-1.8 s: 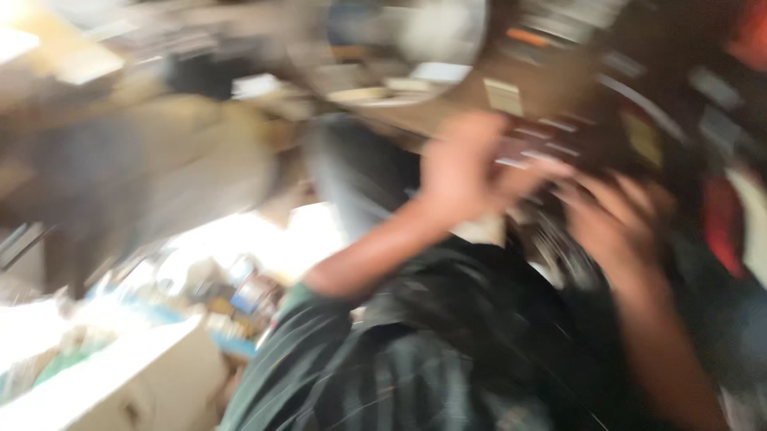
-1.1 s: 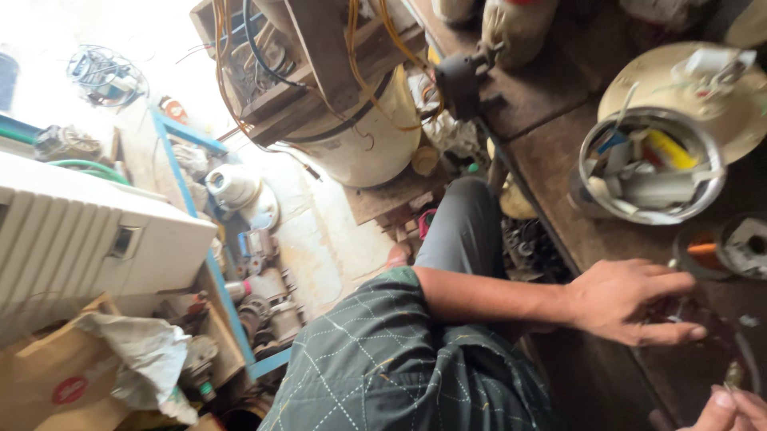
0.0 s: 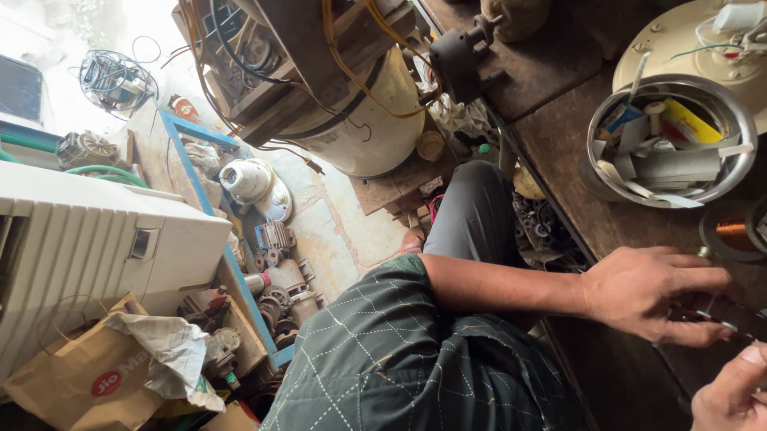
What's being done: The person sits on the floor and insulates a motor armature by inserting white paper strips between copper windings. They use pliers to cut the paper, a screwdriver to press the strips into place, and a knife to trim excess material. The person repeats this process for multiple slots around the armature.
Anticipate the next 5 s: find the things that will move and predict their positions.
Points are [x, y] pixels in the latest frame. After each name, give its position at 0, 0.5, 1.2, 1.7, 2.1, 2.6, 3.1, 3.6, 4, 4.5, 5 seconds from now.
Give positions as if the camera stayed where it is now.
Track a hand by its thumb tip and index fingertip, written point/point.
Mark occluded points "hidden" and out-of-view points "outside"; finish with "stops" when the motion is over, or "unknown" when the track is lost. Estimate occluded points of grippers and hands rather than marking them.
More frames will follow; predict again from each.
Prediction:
copper-wound motor armature: [709, 311] [730, 328] [743, 330] [742, 325] [744, 329] [746, 328] [746, 323] [744, 322] [750, 323] [742, 331] [754, 336]
small white paper strip: [753, 339] [748, 356] [752, 352] [756, 348] [760, 352] [762, 352] [761, 352] [761, 353] [763, 347] [754, 353] [752, 357]
left hand: [715, 341]/[725, 286] [716, 347]/[723, 303] [725, 352]/[740, 309] [731, 346]/[745, 300] [729, 350]/[742, 303] [739, 351]/[746, 301] [749, 349]/[742, 302] [749, 351]/[752, 304] [745, 351]/[739, 299] [740, 353]/[729, 310] [743, 363]/[742, 317]
right hand: [746, 373]/[731, 355] [756, 367]/[763, 370] [765, 359]/[765, 363] outside outside outside [766, 352]/outside outside outside outside outside

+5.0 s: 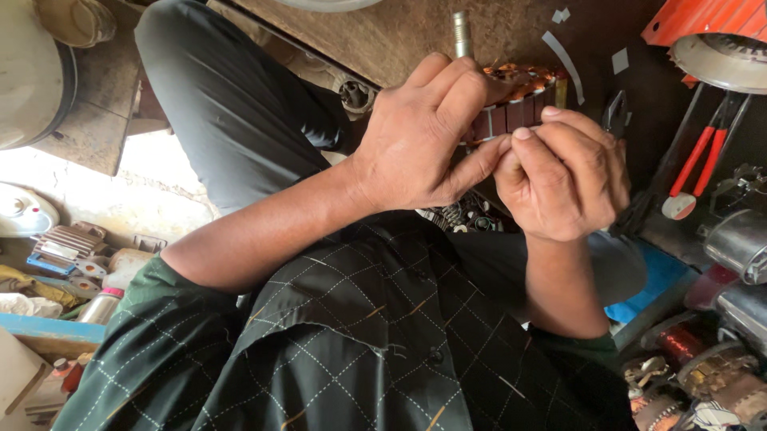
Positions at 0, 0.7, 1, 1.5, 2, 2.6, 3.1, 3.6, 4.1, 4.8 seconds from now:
left hand: [504, 146]/[487, 95] [492, 139]/[467, 99] [492, 141]/[469, 99] [485, 143]/[476, 96] [489, 144]/[482, 92] [490, 144]/[488, 90] [490, 141]/[486, 90] [487, 141]/[482, 89] [497, 142]/[487, 93] [512, 151]/[502, 100]
right hand: [524, 128]/[522, 130] [521, 131]/[529, 139] [522, 129]/[528, 142] [515, 136]/[533, 128] [518, 144]/[529, 131] [516, 143]/[526, 128] [514, 139]/[526, 126] [512, 143]/[527, 130] [512, 145]/[521, 133] [522, 152]/[531, 137]

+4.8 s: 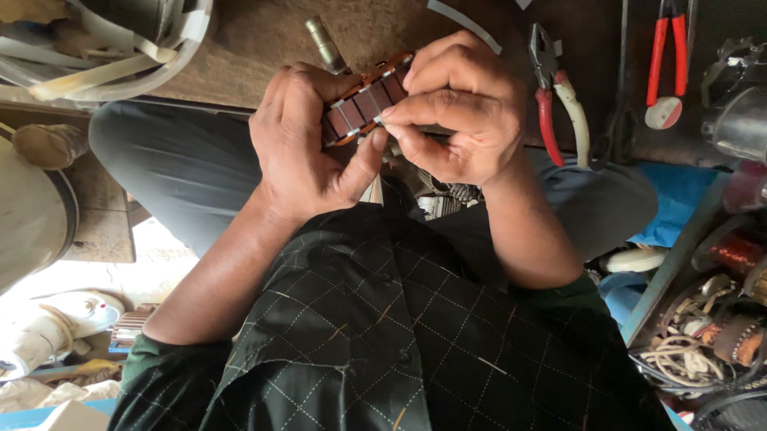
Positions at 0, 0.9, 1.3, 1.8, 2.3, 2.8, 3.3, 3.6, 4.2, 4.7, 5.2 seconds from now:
copper-wound motor armature: [364, 104] [355, 101] [354, 102] [353, 100] [343, 97] [343, 102] [343, 103] [344, 101] [326, 116] [336, 122] [338, 123]
small white paper strip: [380, 119] [373, 113] [370, 115] [370, 113] [362, 111] [363, 115] [368, 113] [369, 113] [339, 132] [346, 169] [352, 170]
yellow-handled screwdriver: [426, 47] [426, 47] [426, 47] [426, 47] [426, 47] [426, 47] [426, 47] [426, 47] [426, 47] [448, 54] [536, 46]
left hand: [385, 131]/[349, 85] [373, 127]/[338, 74] [371, 127]/[336, 75] [360, 127]/[331, 85] [353, 124]/[312, 86] [344, 127]/[318, 89] [344, 130]/[318, 92] [346, 133]/[315, 95] [351, 157]/[305, 97] [356, 174]/[325, 119] [364, 181]/[329, 120]
right hand: [394, 128]/[391, 110] [379, 116]/[386, 105] [375, 118]/[385, 105] [372, 111]/[384, 107] [380, 115]/[367, 108] [371, 114]/[374, 108] [375, 114]/[381, 104] [367, 114]/[378, 104] [393, 135]/[402, 118] [452, 80]/[465, 61] [507, 93]/[512, 75]

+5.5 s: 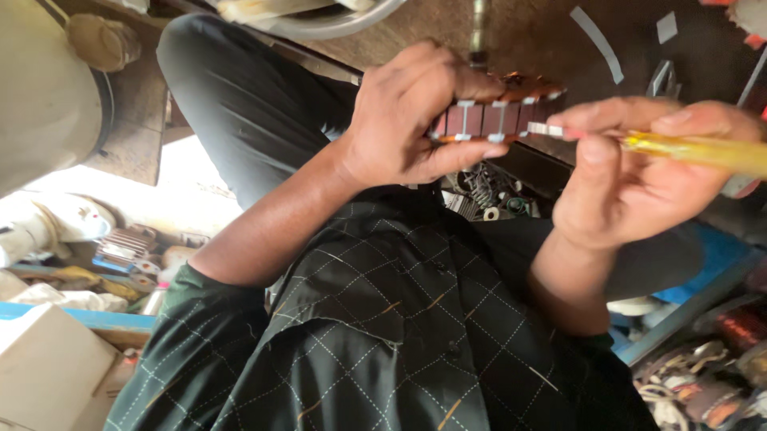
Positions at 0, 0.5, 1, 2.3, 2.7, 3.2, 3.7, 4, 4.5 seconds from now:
copper-wound motor armature: [491, 115] [478, 109] [478, 106] [476, 111] [471, 114] [478, 117] [506, 108] [498, 105] [499, 100]
small white paper strip: [497, 135] [497, 127] [498, 125] [494, 135] [488, 131] [488, 133] [514, 124] [512, 120] [517, 114]
yellow-handled screwdriver: [665, 146] [622, 128] [608, 133] [600, 171] [604, 146] [630, 113] [595, 162] [579, 134] [606, 75]
left hand: [502, 151]/[491, 94] [497, 140]/[496, 82] [496, 137]/[490, 77] [492, 145]/[486, 92] [487, 143]/[480, 97] [484, 159]/[476, 100] [479, 146]/[499, 84] [475, 146]/[497, 85] [483, 144]/[501, 86]
right hand: [597, 137]/[680, 117] [574, 110]/[689, 94] [563, 107]/[670, 98] [550, 122]/[617, 133] [554, 117]/[620, 113] [589, 104]/[648, 80] [525, 137]/[552, 109] [510, 121]/[527, 97] [530, 106]/[544, 93]

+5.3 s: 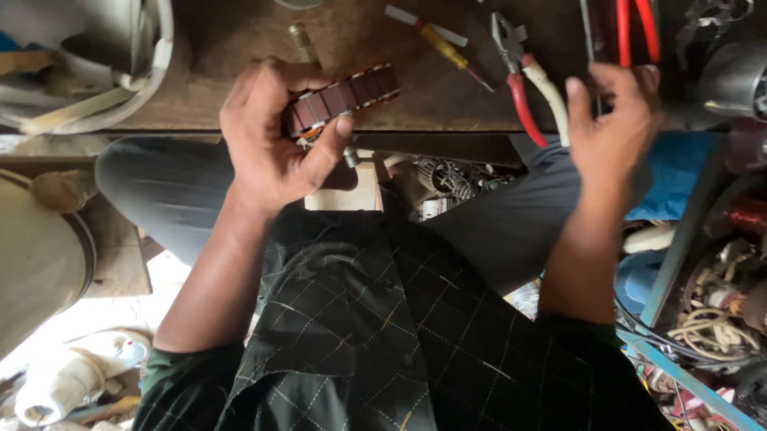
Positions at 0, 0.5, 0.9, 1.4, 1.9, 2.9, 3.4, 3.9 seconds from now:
copper-wound motor armature: [340, 102] [337, 93] [343, 84] [350, 73] [352, 77] [357, 80] stops
large metal scissors: [593, 60] [595, 68] [592, 141] [452, 72] [450, 79] [452, 81] [455, 75] [458, 84]
left hand: [346, 119]/[319, 87] [378, 129]/[324, 67] unknown
right hand: [569, 87]/[591, 73] [585, 124]/[601, 111] [536, 165]/[579, 144] [472, 120]/[527, 79] [472, 124]/[526, 83] [475, 122]/[532, 86] stops

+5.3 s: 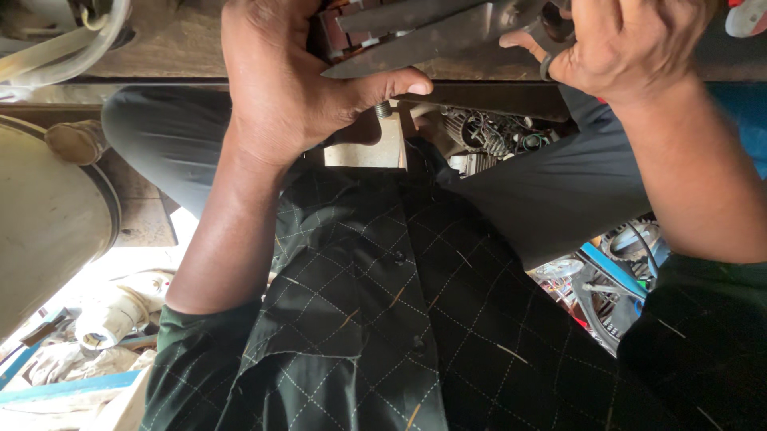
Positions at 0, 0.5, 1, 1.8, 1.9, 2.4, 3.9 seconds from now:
copper-wound motor armature: [378, 24] [376, 33] [374, 28] [315, 56] [317, 55] [312, 57] [325, 158]
large metal scissors: [491, 22] [538, 26] [587, 31] [665, 2] outside outside outside
left hand: [406, 90]/[344, 19] [400, 92]/[333, 42] [406, 92]/[345, 14] [324, 110]/[273, 27] [332, 109]/[272, 31] [323, 91]/[266, 35] [310, 196]/[276, 150]

